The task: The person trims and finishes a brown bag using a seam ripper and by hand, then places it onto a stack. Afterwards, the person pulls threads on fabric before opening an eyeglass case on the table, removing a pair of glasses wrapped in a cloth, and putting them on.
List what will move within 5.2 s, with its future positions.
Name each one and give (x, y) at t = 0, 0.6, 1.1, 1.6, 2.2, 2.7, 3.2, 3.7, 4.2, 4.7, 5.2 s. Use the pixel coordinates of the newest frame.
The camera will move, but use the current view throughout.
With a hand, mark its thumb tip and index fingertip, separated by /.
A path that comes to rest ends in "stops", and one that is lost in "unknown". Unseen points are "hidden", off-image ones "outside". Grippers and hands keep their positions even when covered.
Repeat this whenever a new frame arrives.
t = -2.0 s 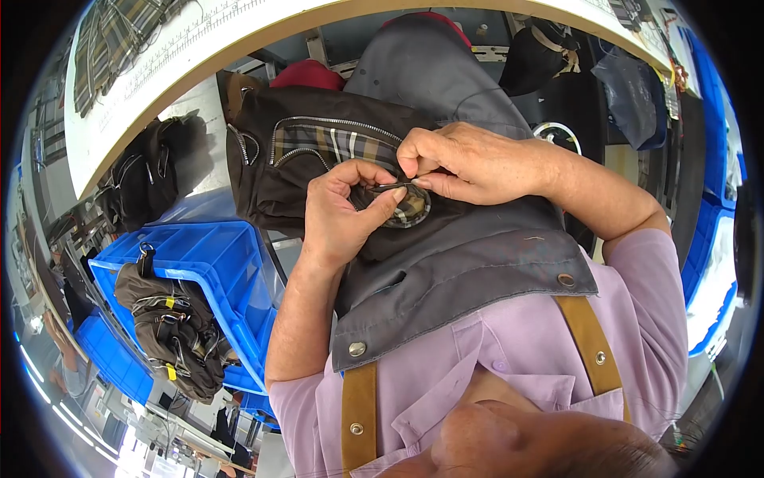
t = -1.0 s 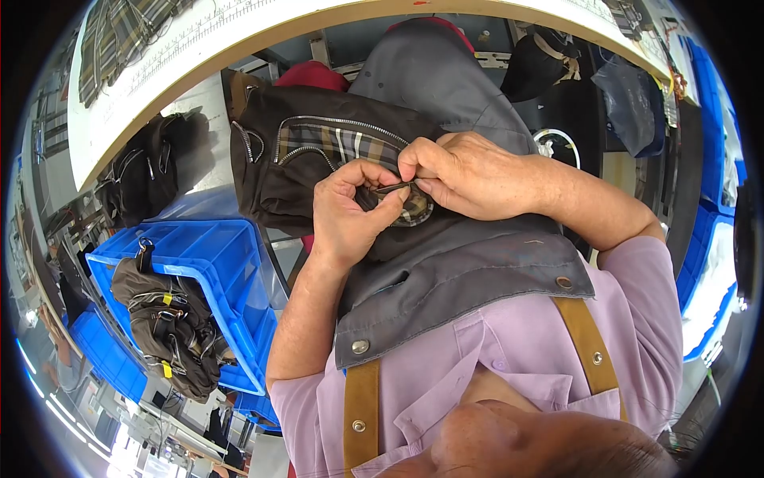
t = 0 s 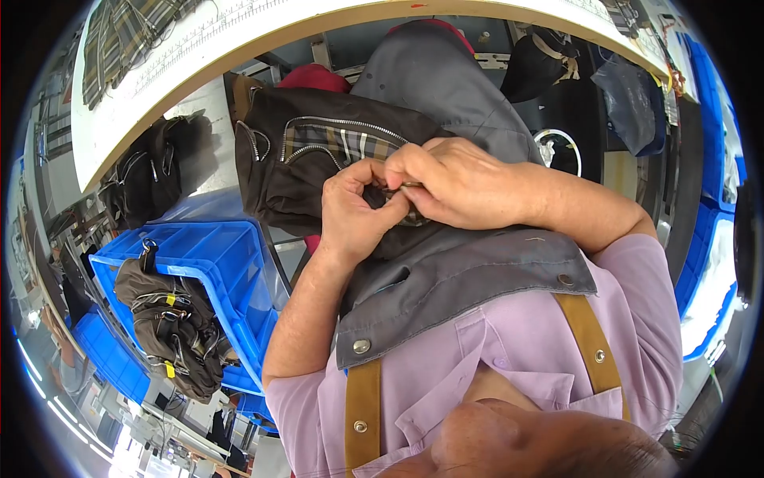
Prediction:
left hand: (405, 195)/(398, 185) (405, 196)/(392, 188) (399, 198)/(394, 176) (400, 197)/(395, 182) (400, 192)/(392, 175) (405, 190)/(397, 176) (403, 193)/(386, 157) (405, 188)/(367, 153) (405, 190)/(383, 162) (408, 188)/(403, 174) (407, 189)/(402, 174)
right hand: (412, 197)/(397, 177) (410, 188)/(403, 180) (400, 190)/(396, 181) (384, 197)/(376, 188) (401, 191)/(390, 182) (396, 189)/(387, 182) (396, 190)/(400, 181) (392, 187)/(388, 180) (333, 112)/(338, 124) unknown

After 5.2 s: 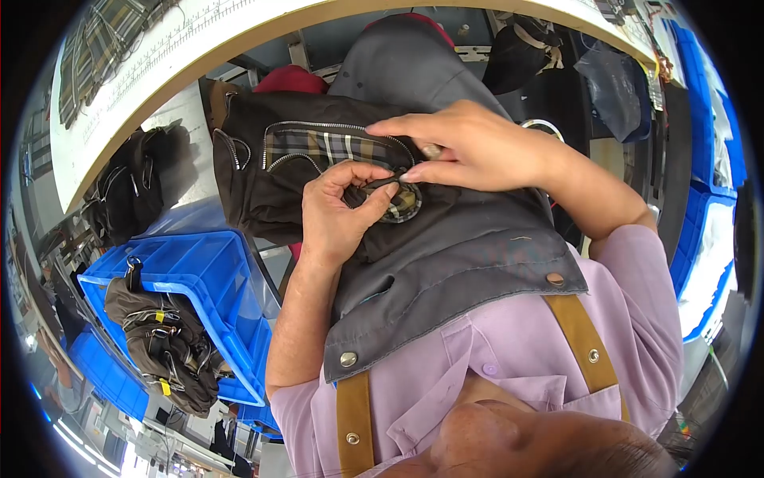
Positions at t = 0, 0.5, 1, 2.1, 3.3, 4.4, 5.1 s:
left hand: (390, 190)/(383, 175) (387, 188)/(382, 175) (388, 186)/(384, 172) (355, 155)/(349, 148) (363, 101)/(357, 97) (366, 184)/(352, 139) (361, 168)/(362, 148)
right hand: (415, 177)/(398, 155) (379, 202)/(412, 194) (390, 169)/(438, 152) (407, 173)/(398, 144) (385, 187)/(400, 174) (388, 193)/(386, 170) (378, 190)/(378, 185)

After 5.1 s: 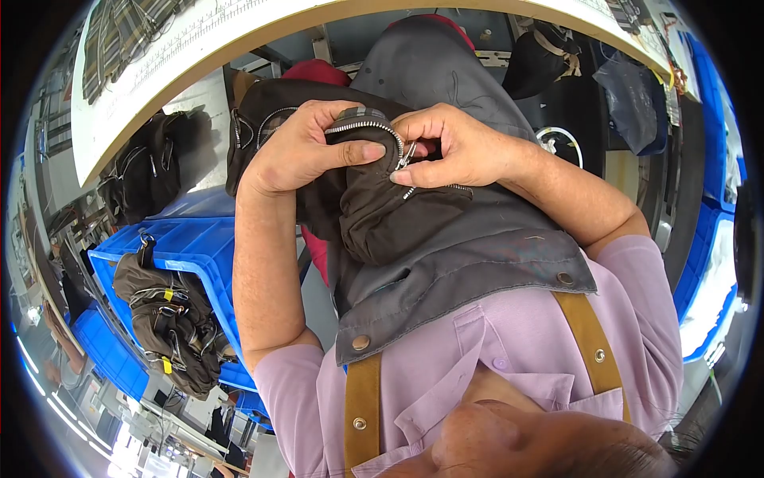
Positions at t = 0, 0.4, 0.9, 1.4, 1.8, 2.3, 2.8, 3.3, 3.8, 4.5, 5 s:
brown bag with plaid panel and zippers: (346, 171) (347, 169) (348, 168) (348, 169) (348, 172) (349, 173) (345, 164) (342, 153) (341, 146) (353, 147) (341, 146)
left hand: (380, 157)/(382, 139) (385, 147)/(383, 141) (394, 132)/(384, 137) (396, 123)/(384, 132) (395, 124)/(384, 130) (395, 123)/(385, 130) (461, 227)/(439, 188) (409, 157)/(390, 140) (389, 142)/(382, 127) (393, 135)/(383, 134) (371, 124)/(369, 127)
right hand: (395, 180)/(396, 175) (393, 181)/(399, 177) (394, 160)/(411, 174) (392, 150)/(401, 169) (394, 176)/(419, 176) (394, 182)/(424, 175) (433, 149)/(424, 140) (421, 141)/(407, 132) (545, 65)/(519, 42) unknown

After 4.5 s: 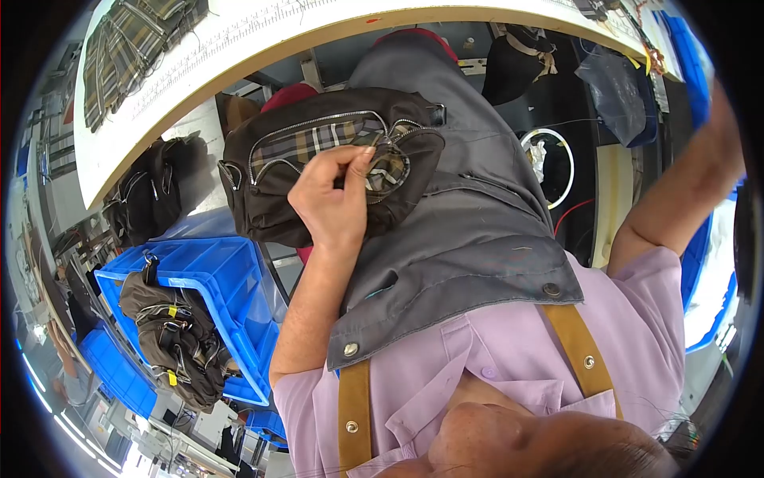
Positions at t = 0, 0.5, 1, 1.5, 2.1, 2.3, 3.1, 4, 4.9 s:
left hand: (366, 151)/(358, 151) (346, 142)/(344, 146) (344, 154)/(345, 155) (343, 154)/(341, 157) (339, 152)/(339, 157) (341, 151)/(338, 156) (367, 158)/(368, 154) (381, 144)/(376, 143) (359, 131)/(353, 135)

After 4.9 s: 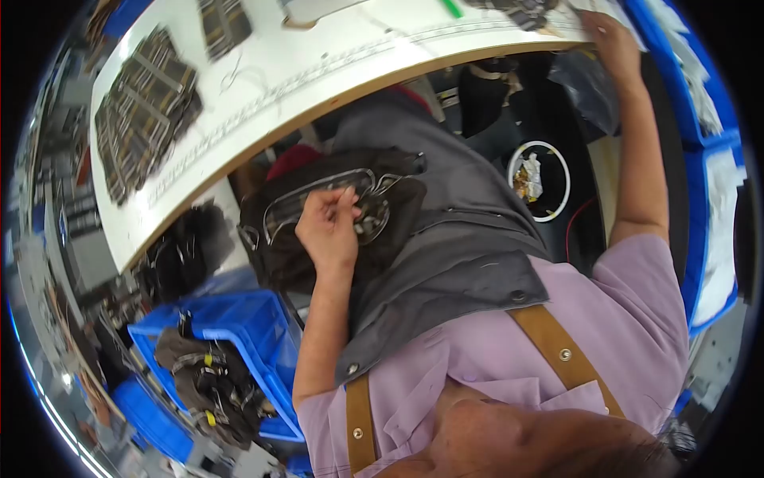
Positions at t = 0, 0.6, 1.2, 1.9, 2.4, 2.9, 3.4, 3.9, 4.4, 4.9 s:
brown bag with plaid panel and zippers: (328, 217) (324, 226) (322, 225) (322, 224) (322, 224) (321, 224) (292, 250) (297, 254) (292, 245) (310, 238)
thread snips on an orange cord: (587, 19) (371, 194) (371, 190) (370, 189) (371, 187) (445, 66) (579, 2) (587, 12) stops
left hand: (348, 191)/(344, 195) (343, 194)/(338, 198) (344, 193)/(339, 197) (345, 192)/(342, 198) (345, 191)/(339, 197) (337, 193)/(329, 197) (364, 215)/(358, 212) (375, 231)/(370, 221) (288, 415)/(272, 419) outside
right hand: (588, 20)/(587, 13) (376, 201)/(380, 181) (371, 200)/(378, 185) (369, 202)/(381, 184) (370, 202)/(380, 184) (439, 79)/(441, 54) outside (378, 249)/(340, 205) (387, 199)/(391, 196) (392, 187)/(398, 185)

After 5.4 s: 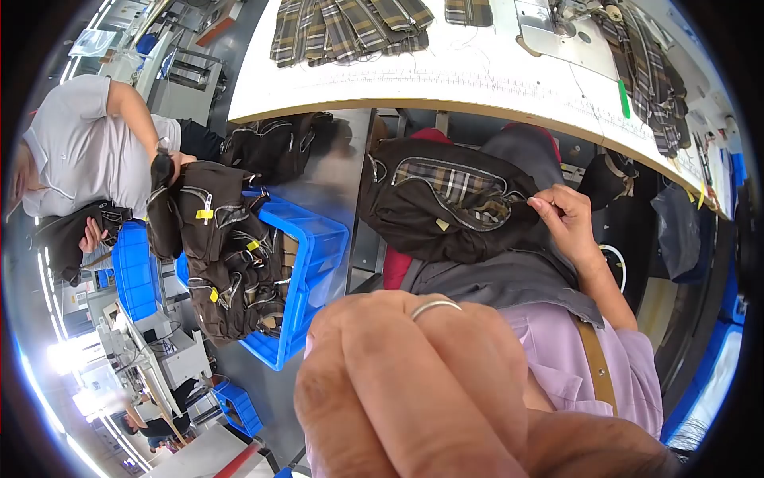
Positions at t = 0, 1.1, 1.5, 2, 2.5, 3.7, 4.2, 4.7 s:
brown bag with plaid panel and zippers: (449, 200) (438, 202) (437, 204) (434, 208) (439, 215) (479, 203) (478, 202) (474, 207)
left hand: outside outside outside/(310, 464) outside outside (454, 157)/(468, 158) (454, 159)/(448, 162) (458, 167)/(440, 175)
right hand: (532, 201)/(535, 200) (527, 205)/(530, 205) (526, 207)/(530, 206) (518, 216)/(523, 214) (524, 224)/(529, 220) (513, 262)/(523, 221) (515, 254)/(531, 246) (513, 261)/(533, 254)

